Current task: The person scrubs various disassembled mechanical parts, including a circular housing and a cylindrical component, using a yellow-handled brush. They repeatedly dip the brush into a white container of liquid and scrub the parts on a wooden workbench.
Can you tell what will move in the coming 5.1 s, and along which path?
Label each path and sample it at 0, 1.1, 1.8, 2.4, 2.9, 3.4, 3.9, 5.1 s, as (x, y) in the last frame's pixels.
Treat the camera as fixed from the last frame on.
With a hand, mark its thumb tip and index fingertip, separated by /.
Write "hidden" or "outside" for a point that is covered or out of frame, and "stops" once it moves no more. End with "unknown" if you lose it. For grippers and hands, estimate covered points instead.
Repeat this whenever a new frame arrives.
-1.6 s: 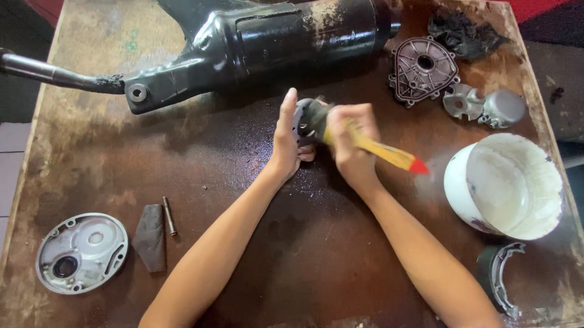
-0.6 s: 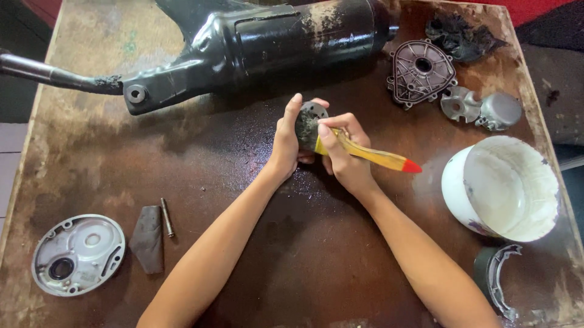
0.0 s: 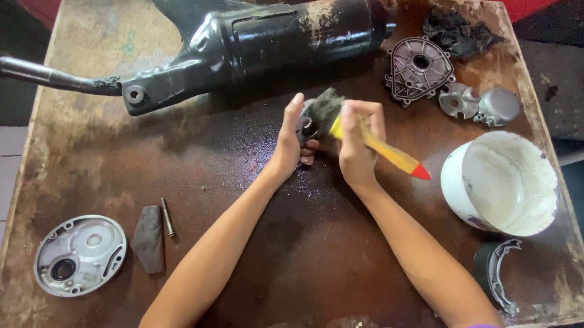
yellow-handled brush with red tip: (372, 142) (377, 142) (359, 150) (525, 168) (516, 185) (452, 143) (362, 133) (371, 139)
small cylindrical metal rotor with holes: (308, 123) (311, 122) (308, 126) (316, 133) (318, 132) (319, 128) (307, 123) (300, 122)
left hand: (294, 98)/(324, 112) (300, 95)/(326, 111) (299, 97)/(320, 104) (306, 104)/(336, 122) (308, 104)/(337, 120) (302, 101)/(331, 102) (290, 99)/(321, 107) (278, 103)/(311, 98)
right hand: (337, 122)/(336, 119) (348, 114)/(344, 113) (327, 125)/(326, 122) (469, 146)/(479, 143) (501, 202)/(505, 213) (408, 119)/(408, 124) (331, 112)/(330, 112) (338, 117)/(340, 119)

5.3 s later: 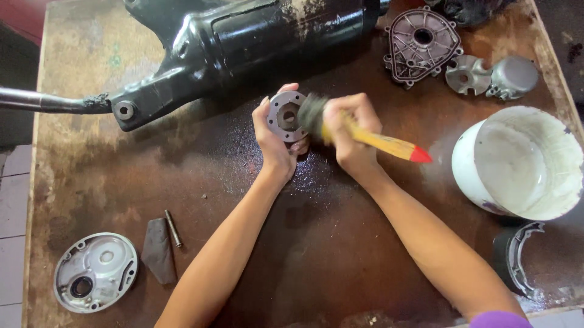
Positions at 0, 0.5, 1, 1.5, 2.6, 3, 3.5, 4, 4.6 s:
yellow-handled brush with red tip: (365, 137) (369, 131) (366, 127) (362, 132) (353, 152) (366, 130) (357, 137) (361, 133) (370, 129)
small cylindrical metal rotor with holes: (289, 117) (293, 117) (300, 119) (301, 123) (303, 120) (299, 119) (298, 120) (303, 120) (306, 121)
left hand: (261, 100)/(295, 87) (267, 100)/(305, 85) (277, 99)/(311, 92) (278, 99)/(314, 99) (285, 91)/(314, 106) (282, 96)/(311, 114) (287, 97)/(314, 94) (283, 94)/(320, 103) (293, 98)/(318, 99)
right hand: (323, 116)/(324, 117) (326, 115)/(327, 118) (322, 113)/(325, 113) (322, 114)/(322, 112) (318, 121)/(320, 119) (324, 110)/(328, 110) (320, 117)/(328, 112) (322, 114)/(326, 110) (334, 103)/(337, 101)

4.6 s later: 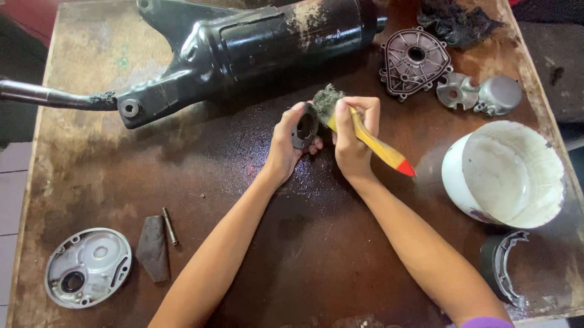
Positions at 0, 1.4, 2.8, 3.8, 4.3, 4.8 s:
yellow-handled brush with red tip: (365, 136) (355, 149) (351, 146) (353, 146) (351, 147) (349, 152)
left hand: (293, 104)/(317, 107) (293, 98)/(318, 102) (283, 97)/(316, 104) stops
right hand: (332, 110)/(335, 108) (322, 124)/(325, 117) (317, 125)/(319, 121) (321, 121)/(320, 117) (319, 122)/(317, 119) (317, 129)/(315, 122)

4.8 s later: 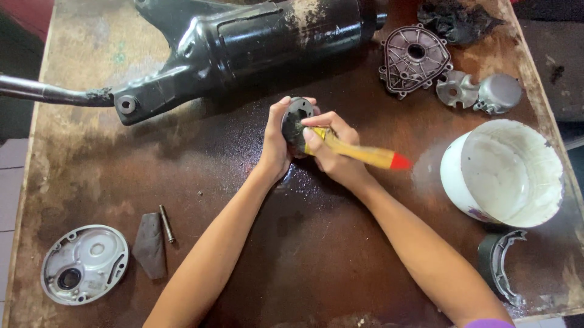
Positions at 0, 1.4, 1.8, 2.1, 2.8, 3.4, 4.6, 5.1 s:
yellow-handled brush with red tip: (347, 149) (360, 138) (363, 130) (367, 118) (374, 116) (368, 121) (372, 125) (368, 120)
small cylindrical metal rotor with holes: (297, 122) (287, 112) (285, 111) (295, 109) (298, 112) (291, 108) (291, 113) (307, 120)
left hand: (283, 95)/(313, 101) (260, 95)/(304, 100) (259, 96)/(299, 94) (270, 95)/(308, 100) (267, 97)/(308, 91) (261, 99)/(303, 108) (262, 90)/(294, 87) (275, 85)/(302, 80)
right hand: (315, 126)/(312, 119) (326, 119)/(329, 120) (322, 112)/(323, 116) (331, 107)/(333, 109) (337, 101)/(337, 103) (338, 101)/(337, 106) (338, 105)/(337, 107) (334, 106)/(332, 111)

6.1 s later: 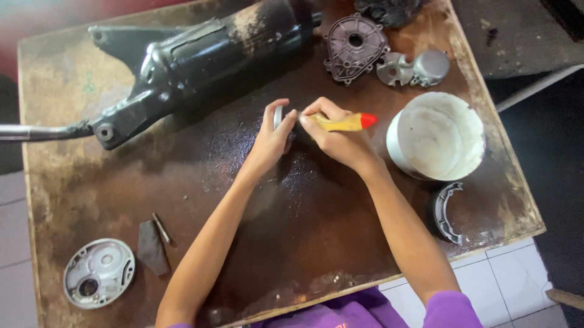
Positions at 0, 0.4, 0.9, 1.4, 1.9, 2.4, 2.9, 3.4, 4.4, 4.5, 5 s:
yellow-handled brush with red tip: (336, 125) (412, 102) (383, 110) (278, 149) (116, 267) (167, 219) (353, 154) (460, 142) (302, 134) (287, 161) (296, 165)
small cylindrical metal rotor with holes: (284, 126) (366, 102) (359, 98) (362, 108) stops
round silver housing cover: (99, 273) (99, 273) (99, 273) (99, 273) (102, 275) (97, 240) (277, 139) (298, 128) (250, 137) (249, 138) (249, 143)
left hand: (292, 113)/(286, 97) (363, 120)/(368, 82) (363, 112)/(358, 93) (219, 162)/(218, 150) (97, 272)/(52, 277) (64, 247)/(64, 233) (227, 138)/(276, 118) (266, 117)/(291, 94) (217, 136)/(233, 109) stops
right hand: (303, 119)/(307, 118) (391, 81)/(395, 81) (364, 98)/(365, 96) (240, 141)/(247, 140) (84, 286)/(89, 272) (117, 227)/(121, 219) (311, 138)/(311, 137) (448, 144)/(458, 143) (272, 123)/(274, 125) (260, 139)/(264, 139) (267, 151)/(269, 148)

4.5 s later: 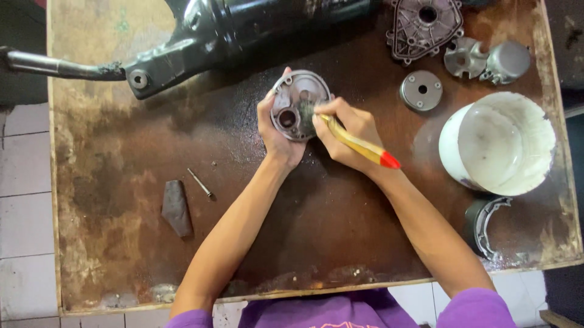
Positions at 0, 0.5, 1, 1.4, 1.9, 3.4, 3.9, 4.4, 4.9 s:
yellow-handled brush with red tip: (347, 138) (355, 144) (356, 138) (375, 109) (376, 101) (331, 134) (341, 134) (350, 134) (346, 140)
left hand: (270, 95)/(290, 68) (271, 98)/(292, 70) (267, 94)/(290, 66) (271, 99)/(291, 74) (274, 96)/(294, 71) (272, 89)/(291, 67) (268, 94)/(286, 71) (260, 94)/(278, 66) (267, 98)/(285, 70)
right hand: (322, 108)/(325, 108) (326, 122)/(328, 119) (324, 121)/(327, 118) (350, 86)/(351, 87) (342, 86)/(341, 84) (294, 133)/(293, 121) (302, 135)/(299, 126) (309, 133)/(309, 120) (301, 141)/(300, 131)

